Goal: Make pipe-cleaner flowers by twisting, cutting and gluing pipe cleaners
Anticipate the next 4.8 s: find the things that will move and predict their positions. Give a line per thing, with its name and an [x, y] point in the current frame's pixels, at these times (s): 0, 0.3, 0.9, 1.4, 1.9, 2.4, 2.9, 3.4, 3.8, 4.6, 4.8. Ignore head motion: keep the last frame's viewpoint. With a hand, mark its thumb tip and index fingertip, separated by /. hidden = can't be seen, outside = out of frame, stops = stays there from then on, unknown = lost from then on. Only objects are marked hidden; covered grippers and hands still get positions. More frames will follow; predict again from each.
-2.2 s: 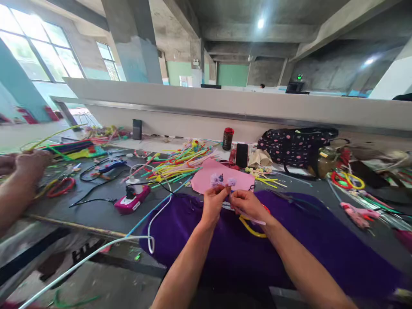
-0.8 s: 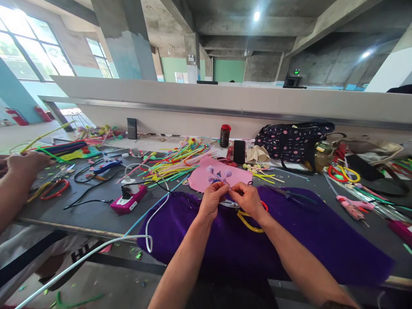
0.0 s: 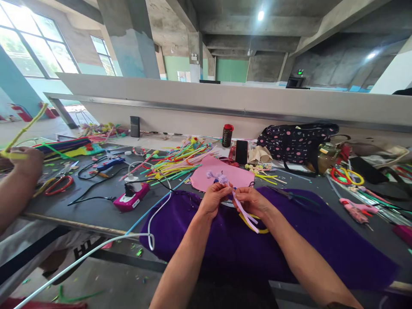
left hand: [232, 188]/[232, 188] [232, 189]/[230, 191] [229, 185]/[225, 188] [230, 186]/[227, 189] [230, 186]/[228, 189] [229, 186]/[225, 189] [227, 183]/[228, 184] [233, 188]/[230, 182] [227, 183]/[226, 186] stops

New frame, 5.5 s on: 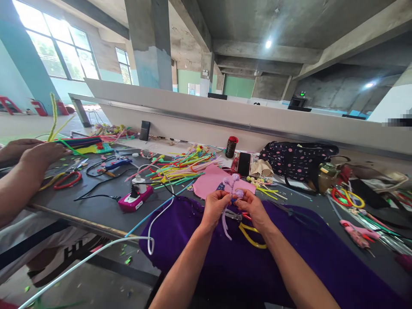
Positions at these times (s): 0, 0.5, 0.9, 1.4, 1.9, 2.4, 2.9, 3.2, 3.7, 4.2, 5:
lilac pipe-cleaner flower sprig: [231, 193] [235, 193] [231, 189] [233, 189] [228, 192] [232, 188] [226, 190] [227, 191] [231, 194] [234, 195] [240, 194]
left hand: [233, 195]/[232, 199] [234, 198]/[233, 202] [232, 191]/[230, 192] [232, 190]/[230, 190] [229, 190]/[227, 188] [237, 196]/[237, 195] [236, 197]/[233, 199] [237, 197]/[234, 200] [237, 199]/[234, 198] [238, 201]/[237, 200] [238, 198]/[240, 196]
right hand: [237, 203]/[237, 193] [238, 200]/[238, 195] [232, 207]/[230, 198] [231, 205]/[230, 204] [230, 211]/[229, 209] [236, 204]/[237, 204] [237, 205]/[236, 207] [241, 205]/[237, 204] [239, 206]/[238, 208] [242, 200]/[240, 200] [244, 202]/[244, 204]

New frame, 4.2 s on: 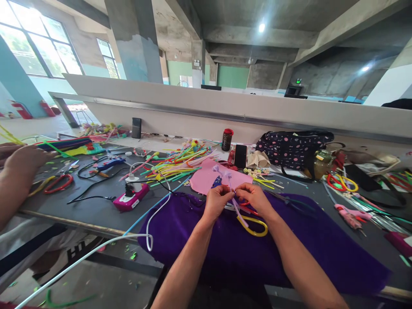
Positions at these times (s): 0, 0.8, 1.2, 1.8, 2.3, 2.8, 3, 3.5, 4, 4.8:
right hand: [238, 192]/[236, 193] [239, 194]/[240, 196] [237, 201]/[237, 201] [234, 198]/[235, 200] [235, 200]/[236, 202] [234, 197]/[236, 199] [234, 196]/[235, 199] [236, 196]/[237, 198] [235, 194]/[236, 197] [232, 197]/[234, 201]

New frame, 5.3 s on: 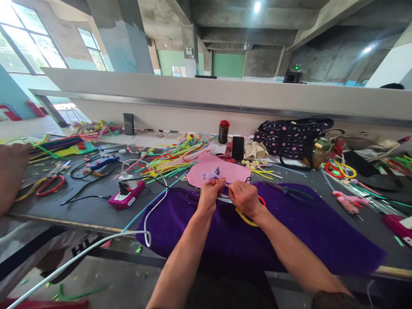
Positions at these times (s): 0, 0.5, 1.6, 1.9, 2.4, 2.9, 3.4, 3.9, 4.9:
lilac pipe-cleaner flower sprig: [219, 180] [229, 181] [218, 191] [225, 167] [226, 166] [221, 170] [222, 169] [227, 168] [223, 178]
left hand: [226, 180]/[221, 188] [226, 206]/[227, 209] [223, 186]/[221, 189] [229, 166]/[229, 169] [228, 164]/[227, 168] [222, 166]/[221, 172] [225, 168]/[222, 174] [221, 164]/[223, 163] [225, 171]/[226, 176]
right hand: [231, 189]/[231, 193] [238, 184]/[240, 186] [232, 177]/[230, 171] [232, 163]/[232, 164] [230, 161]/[231, 165] [225, 167]/[224, 168] [226, 168]/[224, 169] [229, 165]/[230, 168] [227, 170]/[226, 171]

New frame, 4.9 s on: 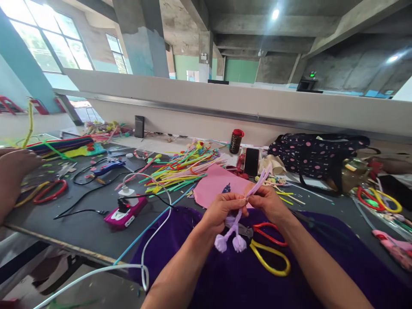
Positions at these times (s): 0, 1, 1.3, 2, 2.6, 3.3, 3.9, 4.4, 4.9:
lilac pipe-cleaner flower sprig: [242, 209] [240, 204] [242, 213] [244, 202] [249, 213] [243, 207] [246, 209] [244, 207] [249, 219]
left hand: [246, 201]/[246, 207] [246, 197]/[246, 200] [250, 204]/[250, 209] [247, 199]/[246, 203] [254, 210]/[254, 214] [250, 200]/[248, 204] [251, 207]/[249, 209] [249, 201]/[247, 205] [253, 216]/[253, 218]
right hand: [248, 200]/[246, 199] [247, 194]/[244, 193] [250, 201]/[248, 200] [250, 195]/[248, 196] [254, 205]/[251, 203] [252, 195]/[249, 193] [253, 201]/[251, 201] [250, 197]/[246, 196] [255, 211]/[252, 208]

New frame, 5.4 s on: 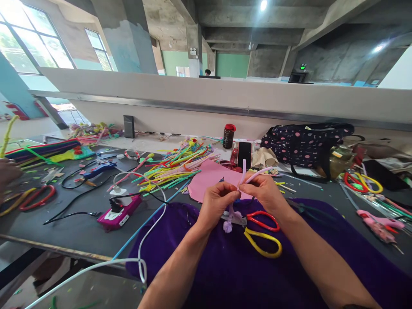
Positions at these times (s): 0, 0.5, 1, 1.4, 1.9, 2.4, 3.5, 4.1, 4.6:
lilac pipe-cleaner flower sprig: [235, 197] [236, 209] [239, 200] [236, 201] [238, 216] [242, 199] [239, 208] [239, 206] [240, 216]
left hand: [240, 194]/[237, 193] [241, 197]/[241, 202] [244, 197]/[241, 196] [241, 193]/[243, 197] [247, 206]/[250, 211] [246, 197]/[244, 200] [245, 199]/[245, 203] [247, 202]/[243, 202] [245, 207]/[243, 211]
right hand: [241, 187]/[241, 189] [243, 193]/[241, 192] [241, 192]/[243, 193] [245, 188]/[243, 190] [250, 201]/[247, 201] [248, 194]/[246, 196] [246, 195]/[243, 195] [245, 196]/[246, 198] [247, 203]/[244, 200]

